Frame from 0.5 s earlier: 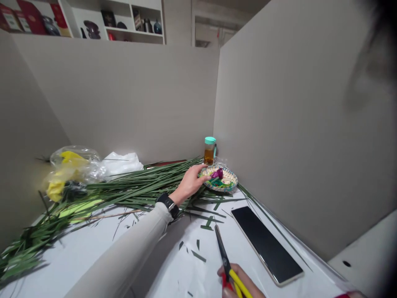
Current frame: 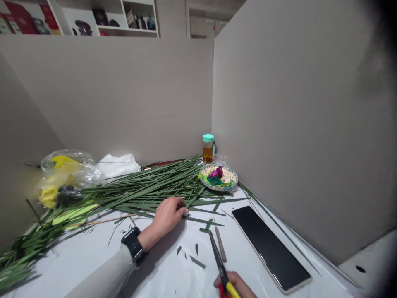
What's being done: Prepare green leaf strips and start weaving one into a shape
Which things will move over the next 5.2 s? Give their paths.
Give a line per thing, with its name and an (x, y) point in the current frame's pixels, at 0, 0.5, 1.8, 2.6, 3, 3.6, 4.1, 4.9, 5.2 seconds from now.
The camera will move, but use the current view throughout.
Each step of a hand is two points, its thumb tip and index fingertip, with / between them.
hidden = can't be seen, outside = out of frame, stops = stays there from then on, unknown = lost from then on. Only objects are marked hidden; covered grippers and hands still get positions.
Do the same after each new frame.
scissors with red and yellow handles: hidden (254, 248) (241, 294) (232, 251) (216, 233) stops
long green leaf strip: (191, 203) (188, 220) (180, 252) (171, 266) (169, 278) outside outside outside outside
left hand: (189, 208)/(184, 210) (190, 222)/(184, 224) (196, 244)/(194, 249) (199, 252)/(194, 257) (196, 267)/(191, 271) outside outside (128, 297)/outside outside

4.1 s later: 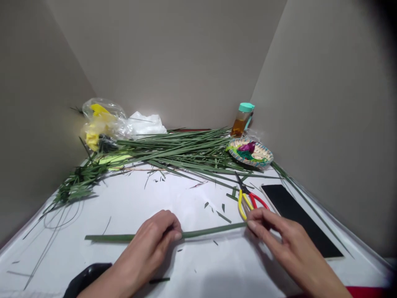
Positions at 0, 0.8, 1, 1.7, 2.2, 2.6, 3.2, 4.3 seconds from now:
long green leaf strip: (177, 236) (174, 237) (175, 237) (177, 241) (182, 217) (170, 231) (170, 231) (150, 233)
left hand: (179, 229)/(176, 241) (177, 226)/(180, 231) (172, 227)/(174, 231) (170, 234)/(177, 231) (136, 214)/(135, 219) (159, 221)/(159, 230) (170, 226)/(167, 234) (167, 229)/(161, 236)
right hand: (249, 220)/(248, 227) (206, 225)/(190, 227) (206, 226)/(193, 229) (186, 239)/(180, 243) (192, 214)/(184, 220) (186, 225)/(183, 238) (180, 229)/(173, 237) (174, 228)/(169, 241)

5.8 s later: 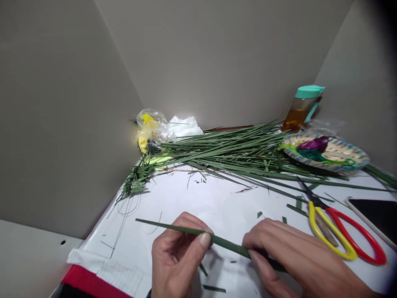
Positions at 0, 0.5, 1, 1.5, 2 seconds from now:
left hand: (207, 232)/(210, 241) (222, 237)/(224, 247) (225, 234)/(222, 244) (221, 236)/(220, 245) (222, 240)/(218, 249)
right hand: (256, 249)/(246, 259) (244, 249)/(238, 258) (237, 243)/(234, 257) (237, 236)/(232, 255) (228, 242)/(226, 257)

